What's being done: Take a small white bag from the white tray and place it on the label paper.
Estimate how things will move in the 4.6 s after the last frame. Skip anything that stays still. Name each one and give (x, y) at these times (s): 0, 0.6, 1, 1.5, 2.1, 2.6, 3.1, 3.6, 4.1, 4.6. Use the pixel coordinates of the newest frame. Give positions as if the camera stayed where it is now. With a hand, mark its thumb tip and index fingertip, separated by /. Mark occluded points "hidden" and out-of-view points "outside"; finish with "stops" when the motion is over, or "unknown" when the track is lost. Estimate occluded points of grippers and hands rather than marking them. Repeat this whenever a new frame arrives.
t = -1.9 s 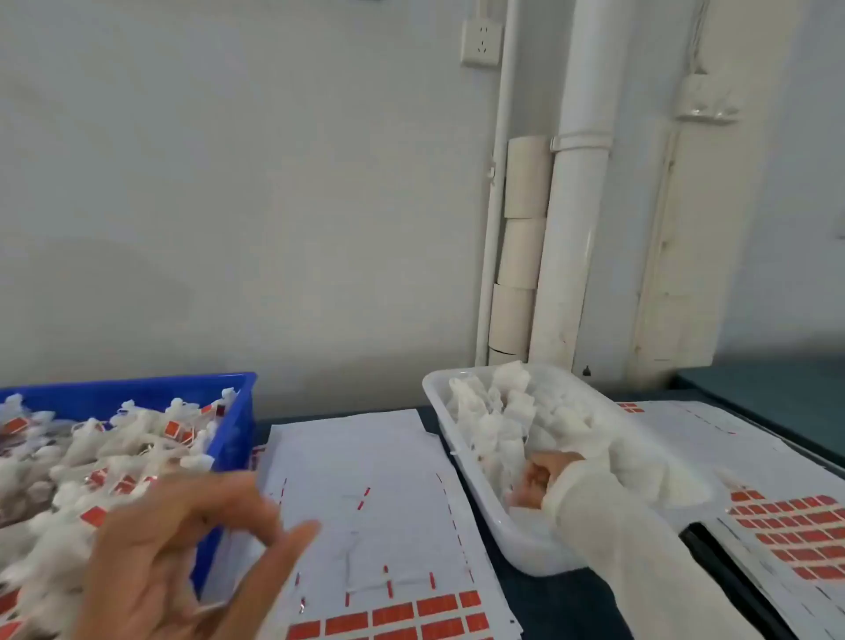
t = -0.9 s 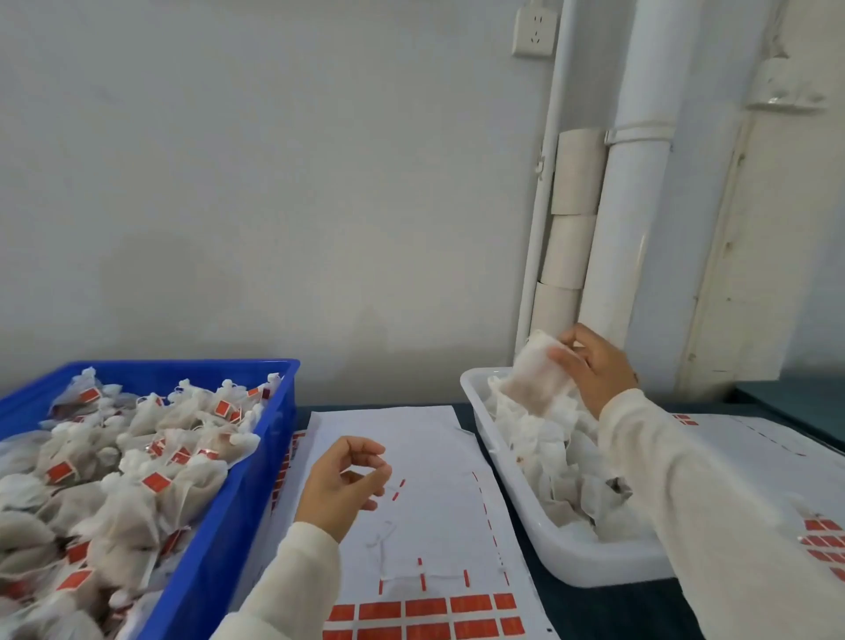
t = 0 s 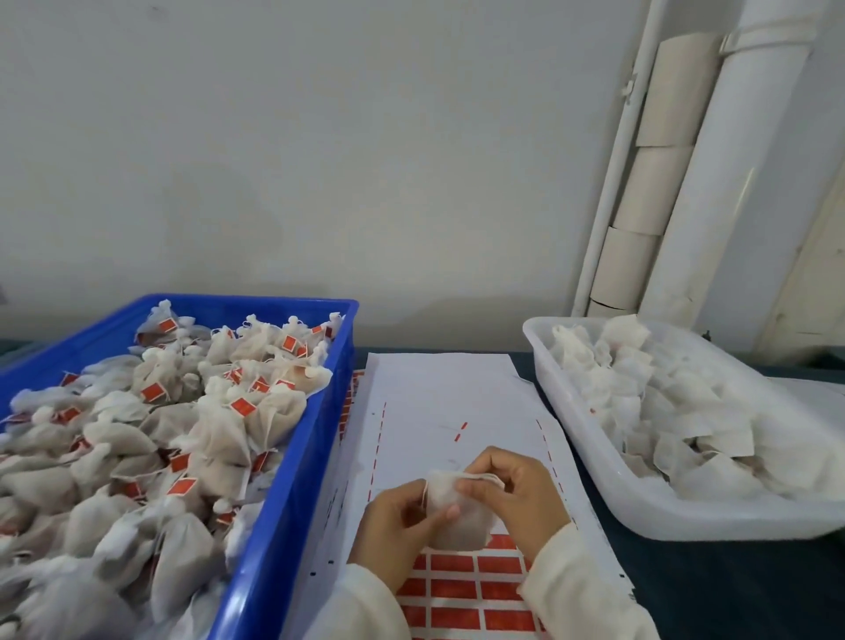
small white bag: (458, 512) (435, 499) (447, 490) (448, 484) (457, 492) (460, 495) (460, 496) (449, 483) (441, 473) (442, 481)
left hand: (460, 506)/(457, 498) (422, 462)/(424, 465) (441, 458)/(438, 450) (433, 435)/(428, 442) (404, 428)/(405, 437) (405, 433)/(411, 441) (418, 430)/(417, 444) (443, 444)/(447, 450) (448, 446)/(455, 462) (449, 453)/(454, 476)
right hand: (454, 485)/(464, 493) (439, 471)/(441, 481) (428, 471)/(429, 461) (434, 451)/(438, 461) (445, 457)/(450, 467) (450, 457)/(452, 464) (458, 462)/(468, 466) (451, 449)/(456, 456) (474, 451)/(463, 449) (455, 484)/(454, 488)

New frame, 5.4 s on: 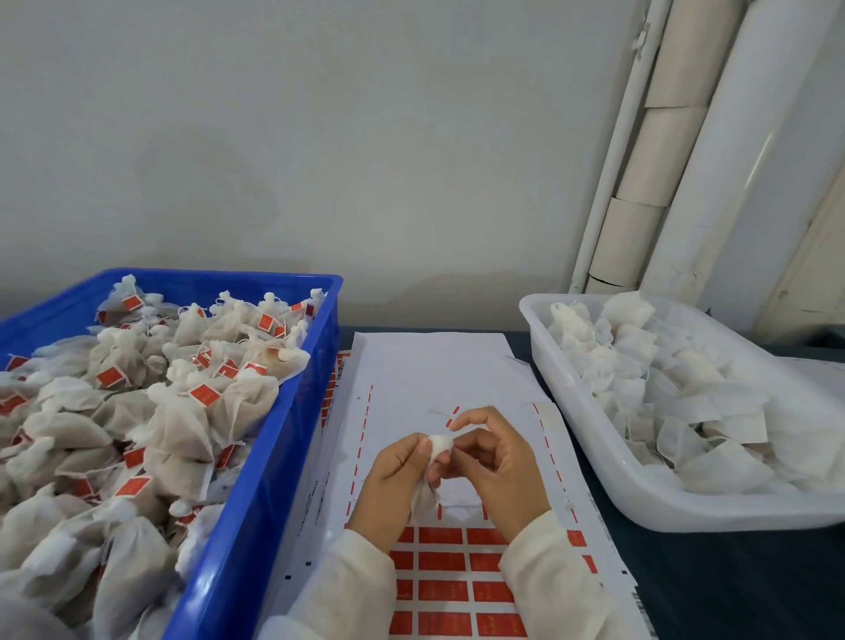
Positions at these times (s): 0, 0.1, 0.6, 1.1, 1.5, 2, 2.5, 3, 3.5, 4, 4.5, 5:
left hand: (429, 435)/(443, 469) (428, 435)/(443, 470) (442, 442)/(434, 436) (437, 444)/(444, 446) (449, 451)/(459, 457) (448, 445)/(454, 455) (450, 452)/(459, 465) (434, 443)/(448, 464) (442, 449)/(447, 456) (444, 450)/(451, 454) (433, 443)/(439, 449) (436, 443)/(439, 448)
right hand: (448, 451)/(447, 435) (449, 448)/(442, 445) (447, 443)/(444, 452) (442, 453)/(437, 456) (453, 447)/(453, 452) (448, 447)/(459, 455) (457, 446)/(456, 452) (446, 456)/(440, 458) (450, 456)/(444, 460) (446, 459)/(446, 470) (434, 456)/(438, 450) (450, 451)/(452, 454)

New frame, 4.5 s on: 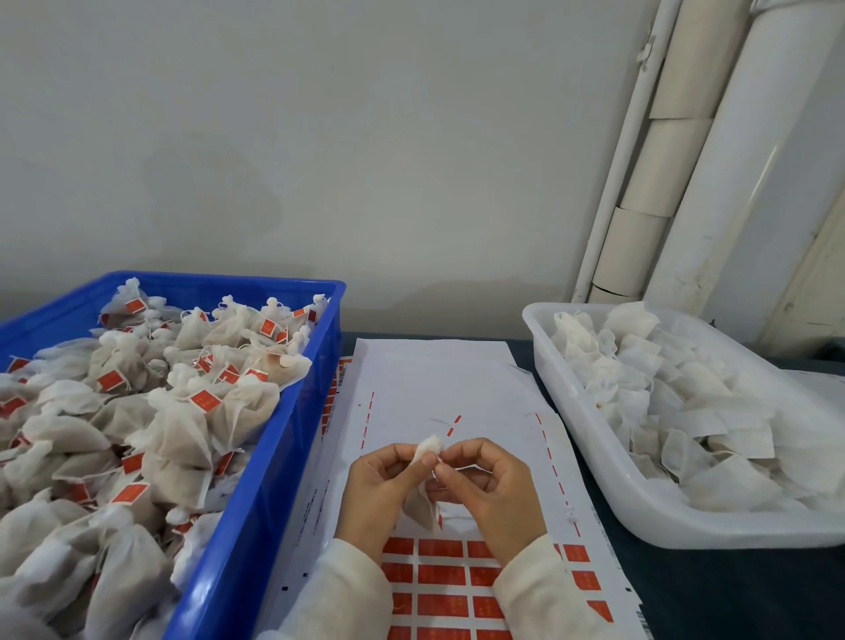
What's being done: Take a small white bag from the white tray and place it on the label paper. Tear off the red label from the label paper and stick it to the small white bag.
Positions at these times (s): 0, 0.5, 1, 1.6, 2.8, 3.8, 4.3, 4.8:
small white bag: (421, 491) (428, 492) (426, 489) (419, 491) (401, 484) (446, 542) (420, 534) (434, 558)
left hand: (434, 453)/(441, 460) (437, 453)/(441, 459) (430, 448)/(427, 447) (429, 444)/(435, 454) (406, 439)/(407, 440) (473, 485)/(469, 499) (440, 478)/(438, 492) (462, 499)/(458, 513)
right hand: (436, 467)/(440, 461) (452, 462)/(454, 465) (481, 446)/(477, 454) (504, 447)/(490, 453) (596, 529)/(596, 537) (530, 548)/(549, 547) (521, 565)/(523, 545) (530, 568)/(536, 548)

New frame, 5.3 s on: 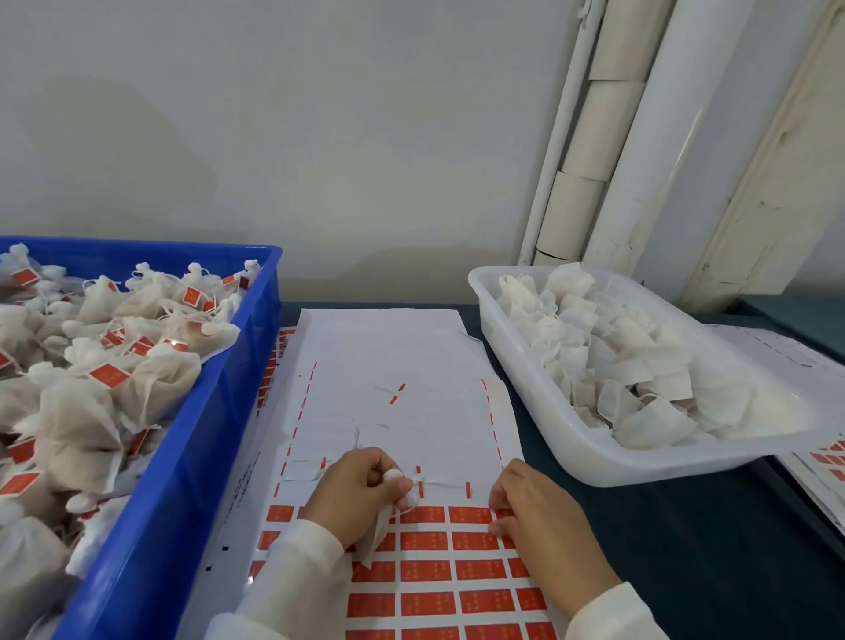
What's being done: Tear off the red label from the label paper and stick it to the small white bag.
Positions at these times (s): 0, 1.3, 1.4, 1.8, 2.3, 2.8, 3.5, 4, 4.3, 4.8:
small white bag: (379, 523) (384, 523) (384, 523) (385, 523) (385, 522) (389, 522) (440, 531) (457, 494) (454, 494) (441, 523)
white sheet of red labels: (385, 447) (385, 447) (385, 447) (385, 447) (384, 445) (392, 451) (372, 438) stops
left hand: (409, 464)/(403, 479) (412, 466)/(409, 479) (412, 466)/(409, 479) (412, 468)/(408, 483) (413, 465)/(409, 479) (418, 470)/(413, 484) (476, 476)/(467, 471) (479, 475)/(474, 469) (470, 474)/(477, 468) (471, 485)/(462, 470)
right hand: (469, 513)/(476, 494) (490, 475)/(508, 439) (496, 467)/(510, 439) (498, 451)/(501, 433) (487, 437)/(502, 400) (499, 481)/(500, 452) (477, 474)/(476, 435) stops

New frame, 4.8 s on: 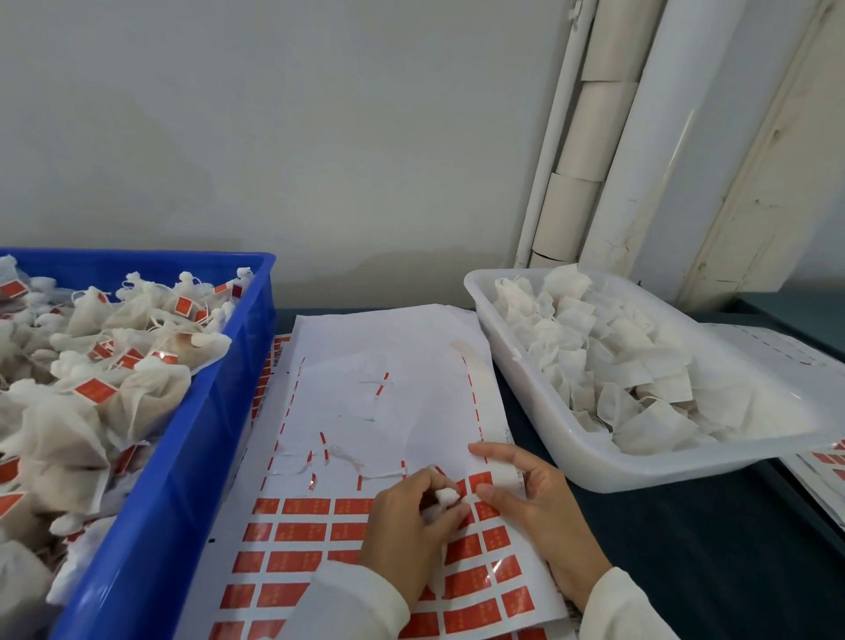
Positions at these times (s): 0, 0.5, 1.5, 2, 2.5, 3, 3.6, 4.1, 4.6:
small white bag: (440, 534) (441, 524) (430, 508) (435, 513) (431, 507) (434, 510) (438, 514) (440, 506) (433, 506)
white sheet of red labels: (370, 443) (373, 440) (366, 435) (369, 432) (369, 440) (370, 439) (374, 434) (377, 435) (380, 430)
left hand: (470, 495)/(460, 480) (468, 490)/(464, 495) (470, 495)/(463, 489) (476, 495)/(467, 488) (467, 491)/(463, 494) (493, 529)/(472, 520) (488, 499)/(478, 489) (483, 491)/(469, 501) (480, 493)/(470, 494)
right hand: (471, 485)/(473, 449) (467, 487)/(466, 453) (478, 491)/(490, 444) (474, 495)/(470, 475) (473, 489)/(471, 465) (471, 488)/(473, 461) stops

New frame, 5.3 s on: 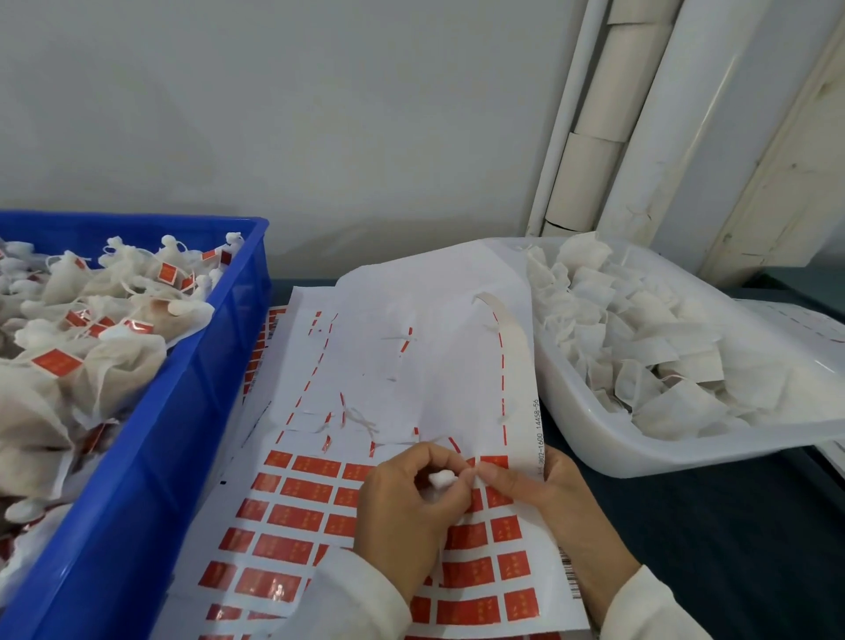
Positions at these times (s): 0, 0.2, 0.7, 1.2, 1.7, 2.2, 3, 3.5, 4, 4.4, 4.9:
small white bag: (437, 487) (436, 484) (438, 486) (434, 504) (430, 522) (411, 519) (373, 506) (232, 457) (242, 454) (246, 453) (235, 452)
white sheet of red labels: (388, 412) (388, 409) (392, 404) (395, 402) (402, 395) (410, 395) (418, 389) (410, 377) (404, 369) (383, 384) (379, 381)
left hand: (473, 470)/(472, 478) (472, 465)/(471, 474) (485, 478)/(478, 471) (493, 474)/(476, 472) (492, 476)/(461, 454) (431, 434)/(375, 374) (386, 467)/(394, 457) (267, 433)/(263, 439) (288, 421)/(268, 430) (278, 421)/(278, 423) (276, 416)/(275, 418)
right hand: (478, 479)/(483, 439) (485, 474)/(483, 440) (486, 480)/(486, 444) (495, 470)/(497, 440) (498, 470)/(493, 440) (500, 470)/(493, 446) (510, 440)/(507, 424) (511, 429)/(508, 405) (509, 429)/(506, 403) (519, 480)/(523, 379) (457, 450)/(511, 410)

